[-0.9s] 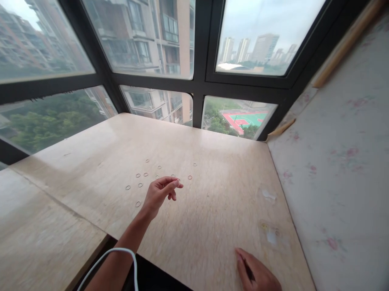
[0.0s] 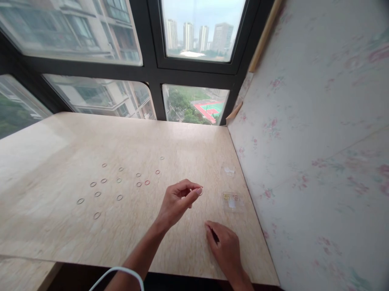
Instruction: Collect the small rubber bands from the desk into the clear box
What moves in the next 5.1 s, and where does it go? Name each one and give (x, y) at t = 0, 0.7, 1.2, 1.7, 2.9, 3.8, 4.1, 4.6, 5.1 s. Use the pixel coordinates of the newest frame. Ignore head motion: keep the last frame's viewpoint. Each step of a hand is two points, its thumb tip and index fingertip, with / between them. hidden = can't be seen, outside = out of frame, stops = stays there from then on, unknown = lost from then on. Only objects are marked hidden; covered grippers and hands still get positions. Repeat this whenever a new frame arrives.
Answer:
yellow rubber band: (201, 189) (217, 195) (226, 198) stops
dark red rubber band: (97, 215) (97, 215) (97, 215) (97, 215) hidden (100, 190) (112, 192) (149, 193) (206, 202)
left hand: (201, 190)/(201, 192) (238, 192)/(240, 193) (203, 189)/(206, 188) (152, 209)/(156, 207) (146, 207)/(152, 202) (145, 210)/(144, 219) (145, 210)/(145, 216) (145, 204)/(151, 201) (147, 204)/(152, 201)
right hand: (211, 227)/(204, 225) (213, 229)/(208, 232) (212, 227)/(205, 223) (202, 222)/(201, 221) (98, 217)/(104, 217) (89, 192)/(98, 193) (101, 195)/(110, 192) (141, 194)/(145, 194) (201, 202)/(202, 204)

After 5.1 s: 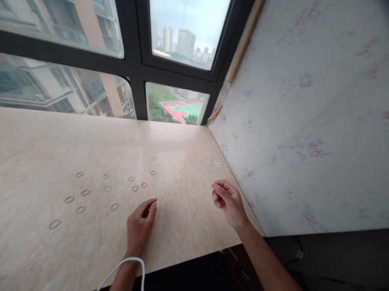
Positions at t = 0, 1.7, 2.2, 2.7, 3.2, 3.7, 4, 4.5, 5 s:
dark red rubber band: (213, 188) (226, 184) stops
olive rubber band: (80, 174) (80, 174) (78, 179) (92, 175) (154, 168) (228, 181) (233, 177) hidden hidden
left hand: (154, 205)/(155, 202) (70, 180)/(73, 179) (77, 178)/(77, 183) (91, 175)/(88, 178) (154, 168)/(153, 171) (230, 178)/(228, 179) (232, 176)/(234, 177) (208, 182)/(212, 182) (164, 211)/(168, 210)
right hand: (214, 186)/(213, 188) (209, 208)/(207, 205) unknown

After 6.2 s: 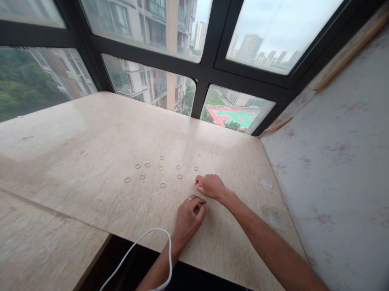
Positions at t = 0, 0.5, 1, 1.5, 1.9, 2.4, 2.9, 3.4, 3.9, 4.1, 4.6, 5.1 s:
red rubber band: (196, 183) (206, 190) (247, 203) (282, 219) hidden hidden hidden hidden hidden hidden hidden hidden
red rubber band: (196, 168) (196, 168) (196, 168) (196, 168) (196, 168) (196, 168) (197, 168) (221, 175) (245, 189) (264, 207) (269, 219) (269, 219)
left hand: (201, 206)/(206, 205) (200, 205)/(206, 204) (203, 203)/(205, 202) (204, 203)/(204, 202) (204, 204)/(205, 203) (194, 175)/(195, 169) (199, 169)/(199, 172) (225, 174)/(223, 175) (251, 190)/(249, 191) (271, 204)/(271, 206) (268, 212)/(271, 211) (219, 209)/(222, 207)
right hand: (199, 183)/(199, 183) (208, 191)/(206, 191) (249, 201)/(247, 205) (286, 220)/(281, 218) (264, 233)/(255, 227) (259, 233)/(251, 228) (259, 235)/(251, 230) (258, 235)/(250, 230) (261, 232)/(252, 228) (262, 232)/(252, 228) (262, 233)/(253, 233) (253, 228)/(244, 223)

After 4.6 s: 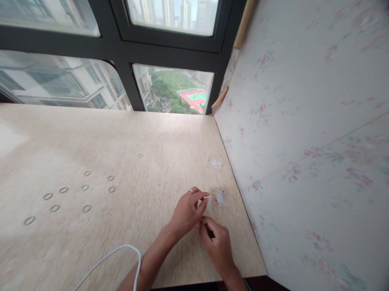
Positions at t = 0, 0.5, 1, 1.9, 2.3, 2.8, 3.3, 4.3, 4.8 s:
dark brown rubber band: (112, 189) (112, 189) (112, 189) (109, 198) (143, 195) (162, 193) (209, 206) hidden hidden
left hand: (206, 200)/(211, 197) (153, 217)/(159, 212) (142, 216)/(147, 224) (144, 217)/(152, 218) (144, 218)/(150, 220) (142, 214)/(149, 210) (145, 214)/(149, 210) (121, 215)/(128, 210) (34, 204)/(41, 199)
right hand: (202, 224)/(196, 226) (190, 224)/(185, 219) (114, 196)/(113, 190) (109, 199)/(114, 198) (140, 191)/(140, 192) (160, 197)/(166, 196) (207, 210)/(209, 205) (194, 231)/(193, 224) (196, 229)/(197, 221)

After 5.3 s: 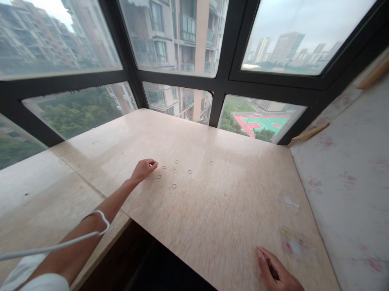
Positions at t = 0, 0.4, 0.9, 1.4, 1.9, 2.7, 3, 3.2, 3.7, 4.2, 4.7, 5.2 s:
dark rubber band: (157, 166) (182, 170) (249, 207) (302, 240) hidden hidden hidden hidden hidden hidden hidden hidden
dark brown rubber band: (164, 167) (164, 167) (164, 167) (164, 167) (164, 167) (164, 167) (164, 167) (163, 168) (168, 171) (176, 175) (213, 185) (248, 214)
left hand: (157, 164)/(158, 167) (180, 169)/(181, 170) (251, 207)/(247, 203) (300, 239)/(302, 242) (252, 221)/(257, 220) (202, 202)/(206, 204) (201, 205)/(198, 209) (201, 206)/(198, 209) (201, 202)/(200, 207) (200, 199)/(204, 200) (202, 198)/(205, 197) (204, 198)/(205, 197)

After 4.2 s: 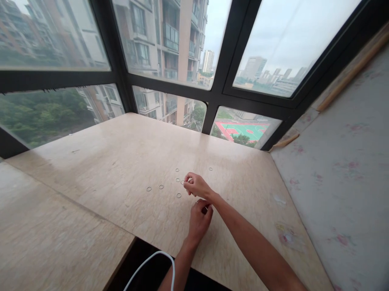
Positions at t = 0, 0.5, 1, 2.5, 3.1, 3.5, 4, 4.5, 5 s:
dark brown rubber band: (182, 184) (224, 191) (257, 215) hidden hidden hidden hidden hidden hidden
dark green rubber band: (192, 178) (192, 178) (192, 178) (192, 178) (192, 178) (191, 178) (198, 180) (250, 201) (286, 219)
left hand: (209, 206)/(213, 207) (212, 204)/(214, 204) (214, 205)/(213, 203) (211, 204)/(211, 204) (182, 182)/(183, 178) (193, 179)/(191, 183) (199, 177)/(199, 180) (253, 200)/(252, 203) (296, 225)/(290, 224)
right hand: (184, 184)/(185, 184) (225, 190)/(225, 196) (259, 216)/(255, 219) (281, 250)/(270, 248) unknown

